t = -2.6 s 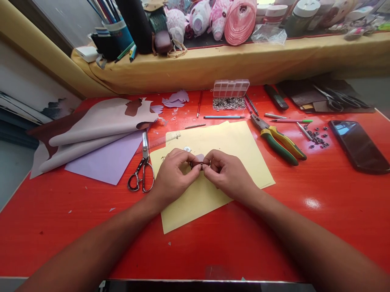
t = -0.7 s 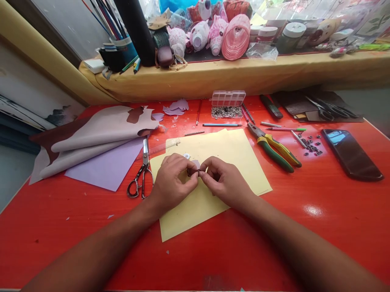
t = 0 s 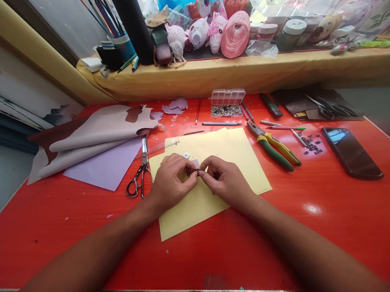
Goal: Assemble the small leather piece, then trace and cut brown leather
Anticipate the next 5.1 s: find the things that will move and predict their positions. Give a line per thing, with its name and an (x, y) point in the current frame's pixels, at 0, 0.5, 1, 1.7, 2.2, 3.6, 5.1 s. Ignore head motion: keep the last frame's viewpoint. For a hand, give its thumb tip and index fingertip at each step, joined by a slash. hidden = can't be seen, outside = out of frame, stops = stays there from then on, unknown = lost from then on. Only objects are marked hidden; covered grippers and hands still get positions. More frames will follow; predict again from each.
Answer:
small brown leather piece: (195, 166) (196, 169) (193, 161) (193, 158) (193, 158) (194, 166) (195, 165)

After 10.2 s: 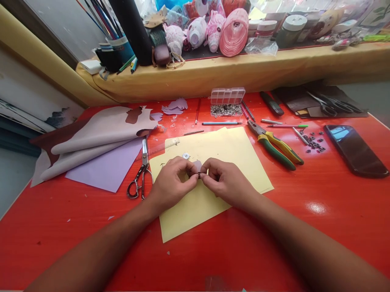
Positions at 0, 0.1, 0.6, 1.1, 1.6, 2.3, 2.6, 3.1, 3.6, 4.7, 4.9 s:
left hand: (195, 175)/(195, 176) (195, 175)/(195, 176) (192, 168)/(189, 167) (193, 168)/(189, 168) stops
right hand: (203, 177)/(204, 179) (203, 176)/(204, 178) (220, 153)/(222, 157) (216, 170)/(216, 170) (217, 169)/(214, 170) (220, 168)/(216, 168) (219, 168)/(216, 168) (219, 165)/(218, 167) (218, 166)/(217, 167) stops

